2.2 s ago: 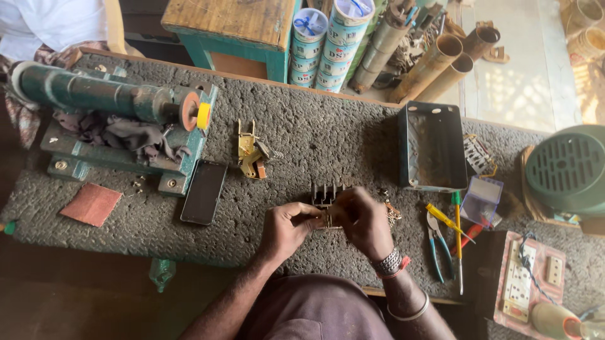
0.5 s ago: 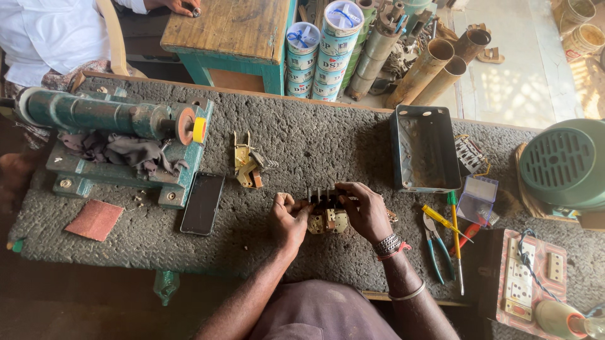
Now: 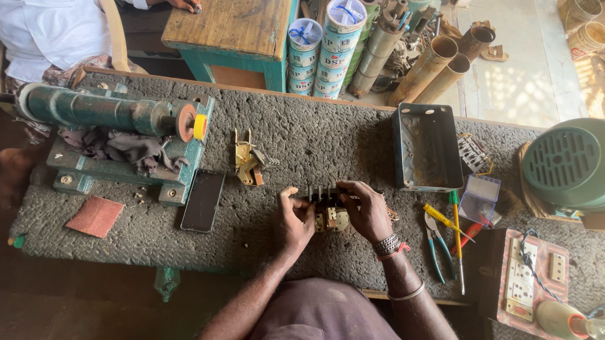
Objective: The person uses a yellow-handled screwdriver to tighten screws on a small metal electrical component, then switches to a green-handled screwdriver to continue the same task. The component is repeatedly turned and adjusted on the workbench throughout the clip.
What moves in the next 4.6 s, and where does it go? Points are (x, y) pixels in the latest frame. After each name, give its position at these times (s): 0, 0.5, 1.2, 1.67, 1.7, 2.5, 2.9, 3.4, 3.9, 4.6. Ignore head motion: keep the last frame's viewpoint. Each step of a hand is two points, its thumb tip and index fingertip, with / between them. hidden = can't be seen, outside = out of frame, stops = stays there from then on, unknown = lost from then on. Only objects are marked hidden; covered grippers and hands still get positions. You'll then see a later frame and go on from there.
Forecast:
metal and black electrical contactor block: (328, 209) (326, 209) (329, 209) (329, 208) (329, 208) (328, 217) (327, 221) stops
left hand: (309, 204)/(295, 190) (310, 211)/(306, 212) (315, 239)/(308, 205) (334, 235)/(319, 202) (336, 233)/(322, 201) (318, 217)/(322, 215) (322, 221)/(326, 209) (321, 228)/(324, 209) (321, 228)/(330, 211) (321, 222)/(331, 206)
right hand: (343, 195)/(339, 183) (342, 196)/(338, 182) (342, 195)/(338, 181) (342, 196)/(338, 181) (342, 196)/(338, 181) (339, 237)/(339, 224) (327, 251)/(320, 244) (320, 259)/(340, 198) (324, 260)/(340, 198) (353, 237)/(362, 207)

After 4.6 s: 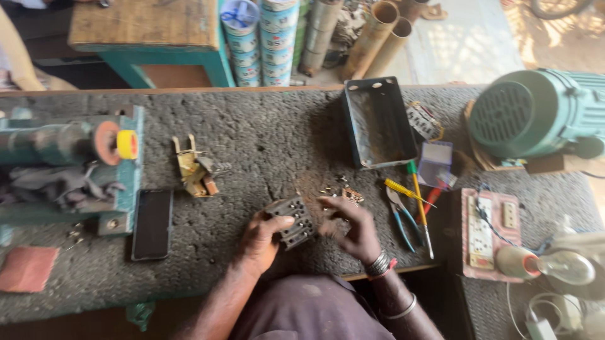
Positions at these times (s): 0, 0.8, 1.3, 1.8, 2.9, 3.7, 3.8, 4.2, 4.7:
metal and black electrical contactor block: (291, 223) (296, 217) (297, 218) (298, 219) (293, 217) (300, 213) stops
small yellow-handled screwdriver: (402, 190) (402, 190) (402, 190) (402, 190) (393, 188) (329, 189) (328, 189) (328, 191) (324, 192)
left hand: (288, 221)/(296, 202) (291, 217)/(295, 204) (294, 216)/(297, 203) (297, 217)/(299, 202) (291, 216)/(295, 202) (296, 211)/(297, 201) stops
right hand: (323, 229)/(328, 197) (346, 216)/(346, 211) (345, 210)/(346, 210) (312, 204)/(309, 196) (400, 191)/(395, 181) (325, 192)/(339, 170) (326, 191)/(340, 172) (330, 190)/(337, 171) (327, 193)/(328, 174)

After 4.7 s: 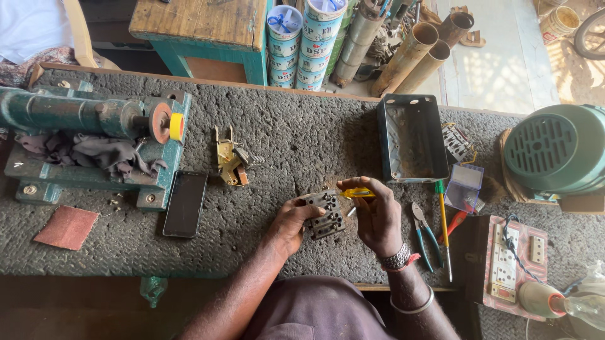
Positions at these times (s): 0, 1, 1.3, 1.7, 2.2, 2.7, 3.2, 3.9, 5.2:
metal and black electrical contactor block: (323, 214) (323, 215) (323, 215) (322, 215) (323, 216) (322, 217) (321, 221) (326, 220) (321, 228)
small yellow-handled screwdriver: (356, 193) (354, 195) (353, 196) (348, 199) (349, 198) (350, 201) (348, 204) (350, 208) (352, 212)
left hand: (321, 211)/(323, 203) (321, 211)/(323, 204) (322, 212)/(324, 206) (320, 212)/(324, 203) (321, 212)/(325, 203) (320, 215)/(321, 204) (319, 218)/(319, 197) (323, 220)/(322, 207) (321, 227)/(314, 199)
right hand: (357, 195)/(362, 176) (358, 198)/(372, 182) (357, 200)/(371, 184) (358, 203)/(362, 197) (354, 205)/(362, 193) (345, 203)/(366, 195) (343, 210)/(364, 200) (345, 211)/(367, 204) (342, 215)/(368, 205)

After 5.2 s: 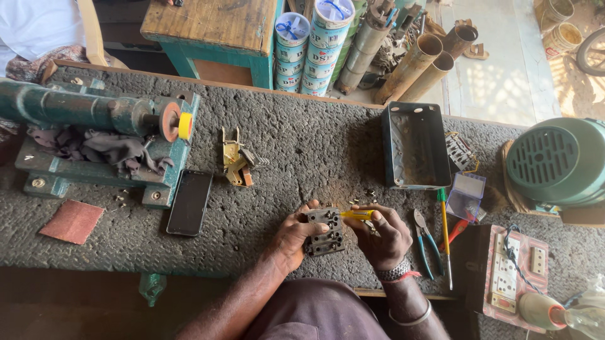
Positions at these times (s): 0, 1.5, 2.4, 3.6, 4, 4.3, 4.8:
metal and black electrical contactor block: (323, 231) (326, 231) (327, 224) (361, 217) (361, 223) (363, 223) (364, 216)
small yellow-handled screwdriver: (356, 215) (359, 215) (398, 201) hidden (421, 212) stops
left hand: (324, 230)/(317, 202) (327, 229)/(320, 208) (322, 218)/(326, 213) (369, 271)/(347, 179) (371, 277)/(344, 180) (371, 280)/(345, 185) (363, 262)/(341, 180)
right hand: (345, 218)/(372, 208) (350, 216)/(374, 205) (374, 230)/(379, 198) (430, 200)/(380, 169) (424, 207)/(379, 170) (425, 205)/(381, 171) (425, 214)/(386, 184)

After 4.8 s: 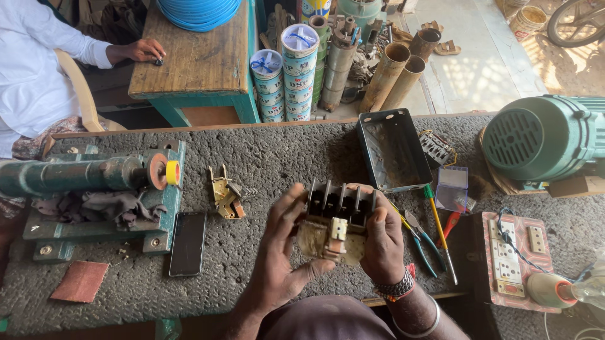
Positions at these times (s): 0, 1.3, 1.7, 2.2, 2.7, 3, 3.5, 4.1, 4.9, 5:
metal and black electrical contactor block: (336, 223) (293, 221) (295, 221) (298, 221) hidden hidden hidden hidden (303, 215) (305, 218)
long green-handled screwdriver with yellow shaft: (438, 222) (450, 205) (346, 225) (123, 190) (350, 223) (349, 220) (346, 227) (322, 215) (396, 208) (392, 208)
left hand: (335, 265)/(305, 193) (294, 204)/(281, 190) (332, 223)/(325, 184) (124, 191)/(126, 177) (271, 208)/(275, 206) (271, 208)/(275, 207) (288, 217)/(285, 209) (346, 219)/(335, 202) (306, 217)/(307, 206) (312, 223)/(312, 213)
right hand: (382, 211)/(350, 189) (448, 226)/(453, 232) (375, 257)/(370, 242) (374, 220)/(375, 210) (490, 241)/(490, 225) (491, 235)/(490, 226) (447, 245)/(445, 233) (344, 251)/(351, 207) (381, 206)/(463, 192) (380, 211)/(460, 197)

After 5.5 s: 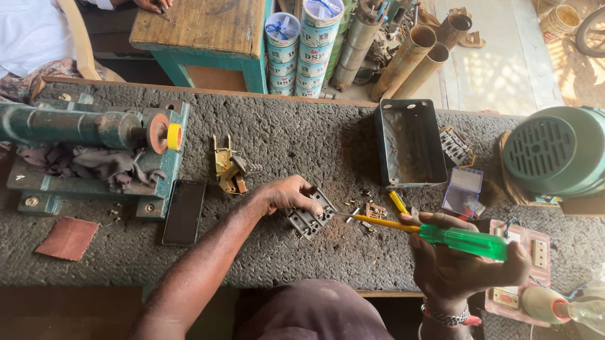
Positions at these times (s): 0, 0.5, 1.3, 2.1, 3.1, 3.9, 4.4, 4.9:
metal and black electrical contactor block: (311, 213) (309, 210) (314, 233) (315, 231) (315, 232) (324, 204) stops
long green-handled screwdriver with yellow shaft: (427, 232) (409, 238) (380, 217) (388, 216) (417, 234) (399, 206) (400, 201) (399, 196)
left hand: (318, 212)/(316, 208) (314, 203)/(316, 201) (312, 226)/(314, 207) (314, 224)/(317, 204) (318, 227)/(316, 220) (326, 201)/(328, 196) stops
right hand: (415, 233)/(473, 220) (396, 242)/(427, 224) (381, 218)/(425, 207) (448, 204)/(410, 205) (427, 236)/(494, 231) (422, 207)/(432, 186) (406, 193)/(447, 163) (475, 175)/(415, 174)

